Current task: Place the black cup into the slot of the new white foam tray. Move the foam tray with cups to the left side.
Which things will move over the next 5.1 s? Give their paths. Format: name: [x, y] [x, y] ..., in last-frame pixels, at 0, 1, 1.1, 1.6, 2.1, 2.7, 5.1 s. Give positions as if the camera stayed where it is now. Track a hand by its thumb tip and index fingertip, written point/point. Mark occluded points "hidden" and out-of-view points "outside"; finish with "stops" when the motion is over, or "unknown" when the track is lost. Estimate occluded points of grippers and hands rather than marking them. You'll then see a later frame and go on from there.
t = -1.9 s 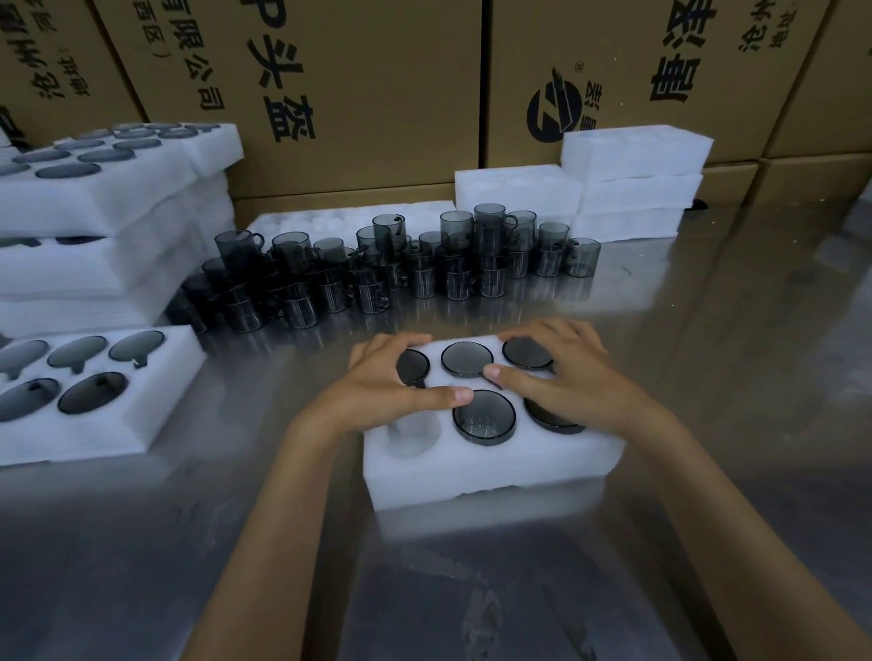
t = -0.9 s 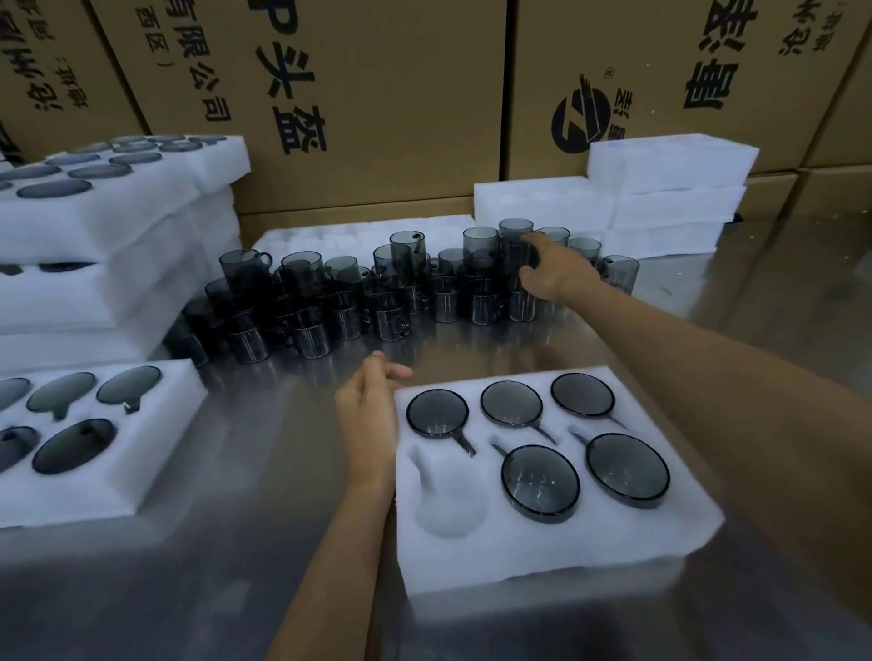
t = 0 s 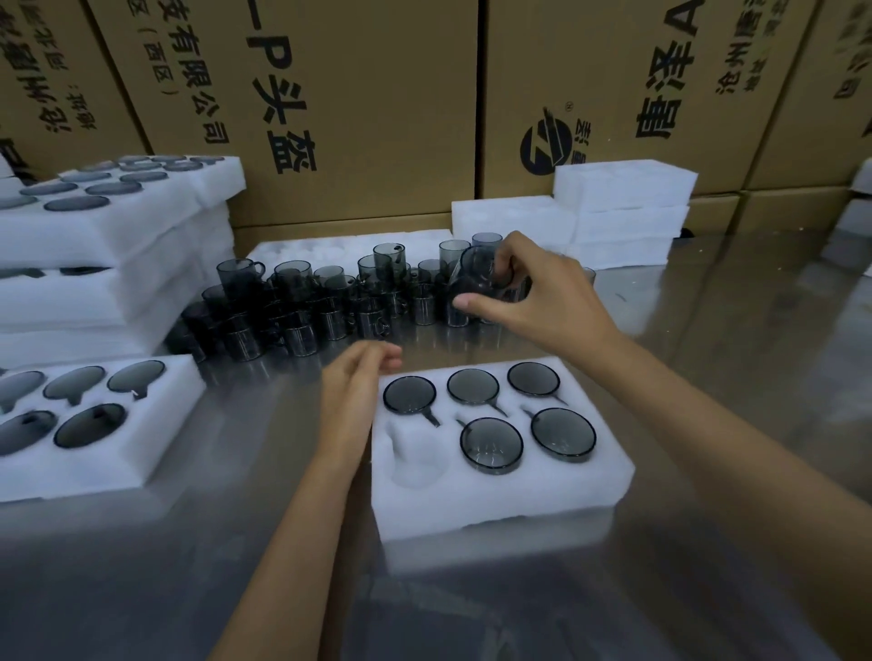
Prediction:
white foam tray with cups: [497, 450] [497, 450] [497, 450] [497, 450] [497, 450] [500, 447] [99, 388]
smoky black glass cup: [488, 277] [420, 439] [416, 440] [415, 444] [418, 451] outside outside
left hand: [383, 350]/[402, 354] [407, 399]/[406, 372] [404, 401]/[398, 364] [409, 439]/[384, 372] [416, 448]/[412, 412] [407, 451]/[413, 398] [377, 393]/[388, 377]
right hand: [459, 299]/[503, 278] [422, 472]/[404, 405] [421, 476]/[400, 410] [410, 450]/[392, 405] [412, 438]/[415, 369] [549, 371]/[584, 415] [332, 298]/[339, 323]

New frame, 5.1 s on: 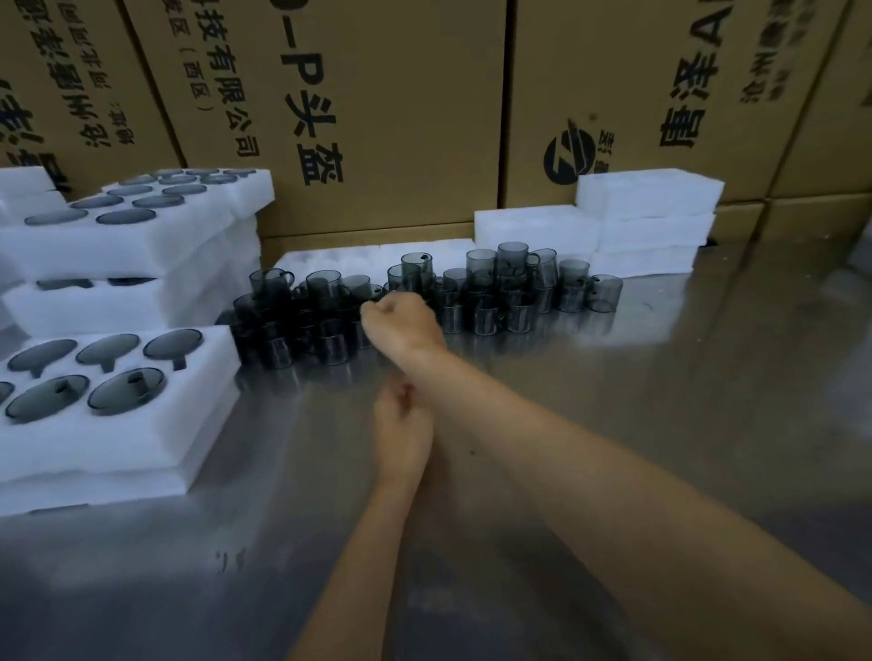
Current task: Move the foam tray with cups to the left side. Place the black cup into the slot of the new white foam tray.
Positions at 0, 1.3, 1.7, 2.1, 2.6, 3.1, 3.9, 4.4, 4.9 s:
white six-slot foam tray: [534, 226] [553, 149] [556, 239] [533, 389] [540, 398] [548, 407] [557, 458] stops
smoky black glass cup: [542, 267] [542, 267] [542, 267] [542, 267] [549, 266] [552, 264] [522, 382] [495, 379] [488, 391]
left hand: [415, 401]/[424, 385] [512, 335]/[513, 339] [451, 327]/[459, 325] [453, 366]/[453, 354] [457, 365]/[454, 337] [461, 369]/[466, 342] [505, 398]/[503, 352] [517, 405]/[491, 338] [494, 396]/[489, 353]
right hand: [374, 307]/[383, 332] [583, 172]/[589, 152] [605, 248]/[610, 236] [598, 349]/[593, 360] [560, 276]/[556, 252] [554, 270]/[554, 264] [525, 367]/[532, 352] [522, 362]/[508, 345] [512, 384]/[502, 358]

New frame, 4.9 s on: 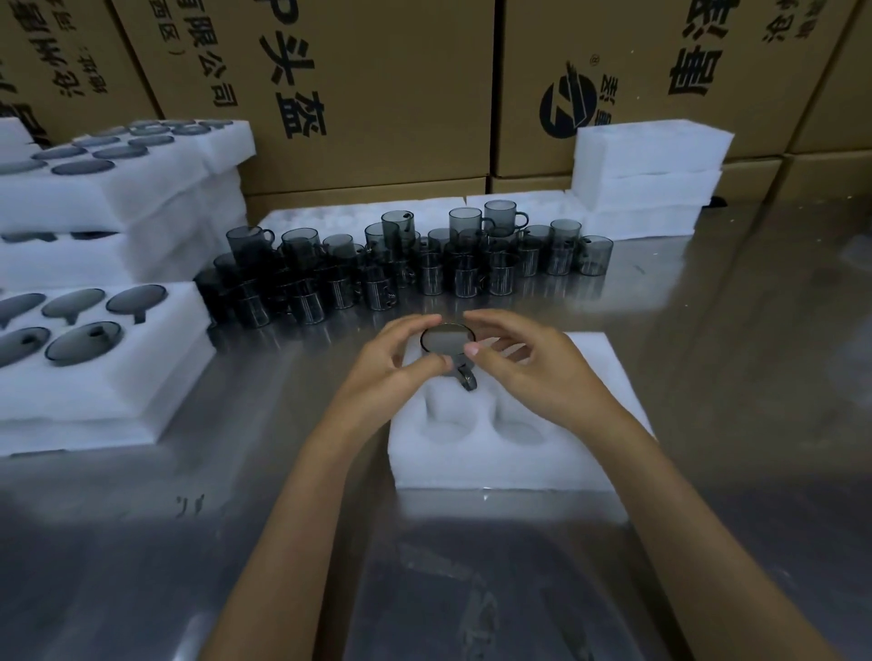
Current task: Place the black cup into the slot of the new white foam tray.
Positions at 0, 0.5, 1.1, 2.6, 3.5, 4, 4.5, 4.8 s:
smoky black glass cup: [448, 352] [446, 360] [373, 364] stops
smoky black glass cup: [379, 240] [379, 240] [378, 239] [517, 329] [514, 358] [447, 361] stops
left hand: [448, 356]/[447, 313] [435, 361]/[435, 325] [388, 339]/[404, 329] [534, 361]/[497, 299] [498, 350]/[502, 330] [497, 357]/[486, 324] [431, 343]/[431, 333] [434, 338]/[432, 334]
right hand: [468, 345]/[461, 319] [466, 363]/[459, 348] [386, 257]/[379, 212] [581, 336]/[547, 296] [533, 354]/[522, 327] [552, 337]/[557, 308] [513, 265]/[512, 240] [485, 238]/[479, 203]

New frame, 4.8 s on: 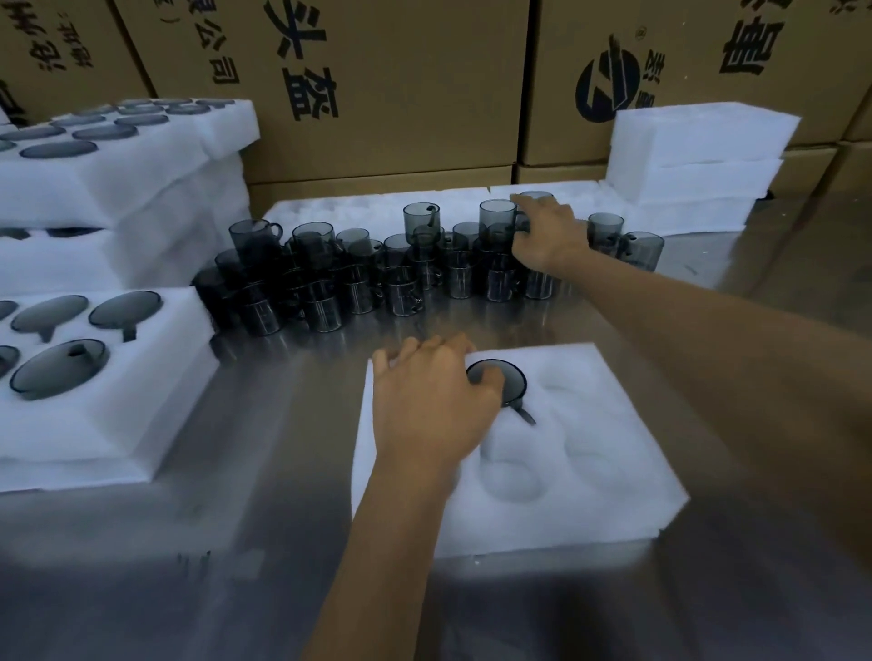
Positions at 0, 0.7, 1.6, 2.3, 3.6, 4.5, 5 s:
smoky black glass cup: [497, 222] [487, 219] [575, 342] [582, 356] [574, 376] stops
left hand: [479, 356]/[474, 350] [484, 352]/[472, 351] [534, 377]/[533, 293] [549, 384]/[559, 306] [552, 380]/[548, 344] [547, 350]/[549, 353] [552, 345]/[546, 351]
right hand: [524, 234]/[515, 194] [484, 228]/[491, 224] [630, 341]/[618, 301] [614, 341]/[613, 339] [598, 385]/[600, 357] [591, 240]/[595, 218] [531, 217]/[525, 220]

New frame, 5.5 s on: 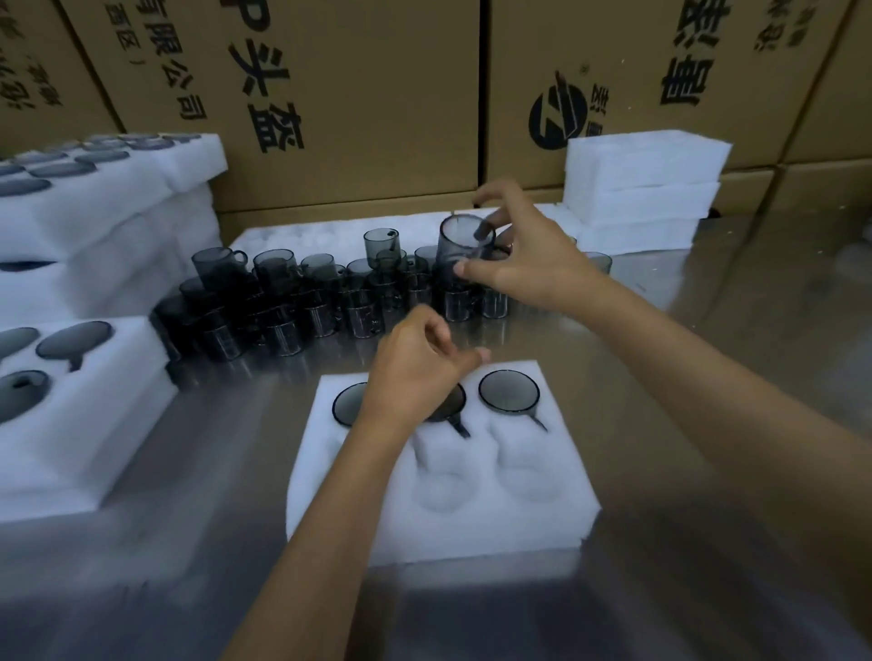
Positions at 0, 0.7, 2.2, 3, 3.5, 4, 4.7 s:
smoky black glass cup: [465, 248] [494, 404] [576, 482] stops
smoky black glass cup: [364, 319] [364, 319] [364, 319] [364, 319] [359, 315] [410, 299] [453, 381]
left hand: [492, 349]/[454, 342] [508, 412]/[447, 349] [470, 415]/[454, 389] [327, 378]/[334, 355] [352, 328]/[359, 306] [391, 310]/[394, 301] [396, 372]/[416, 347]
right hand: [453, 266]/[470, 203] [471, 423]/[502, 348] [544, 438]/[540, 378] [507, 350]/[494, 330] [401, 382]/[395, 366] [435, 324]/[437, 293] [438, 429]/[454, 345]

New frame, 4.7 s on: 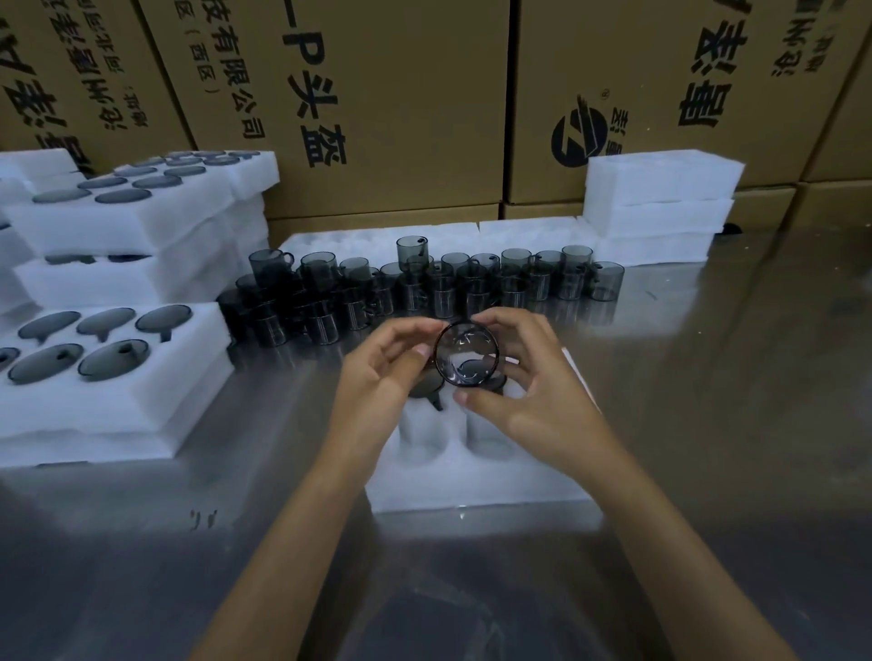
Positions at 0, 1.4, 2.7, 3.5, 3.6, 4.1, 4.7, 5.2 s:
smoky black glass cup: [467, 354] [491, 430] [481, 430] stops
smoky black glass cup: [320, 327] [320, 327] [327, 335] [445, 341] [452, 350] [413, 417] [413, 427] [417, 430]
left hand: [422, 351]/[439, 330] [470, 410]/[476, 407] [352, 346]/[331, 343] [432, 380]/[427, 305] [440, 388]/[437, 317] [377, 369]/[403, 367] [400, 395]/[400, 392] [401, 405]/[404, 402]
right hand: [455, 398]/[470, 328] [499, 398]/[505, 367] [570, 346]/[558, 347] [440, 384]/[462, 309] [440, 388]/[462, 323] [406, 451]/[429, 399] [418, 464]/[430, 416] [419, 463]/[419, 396]

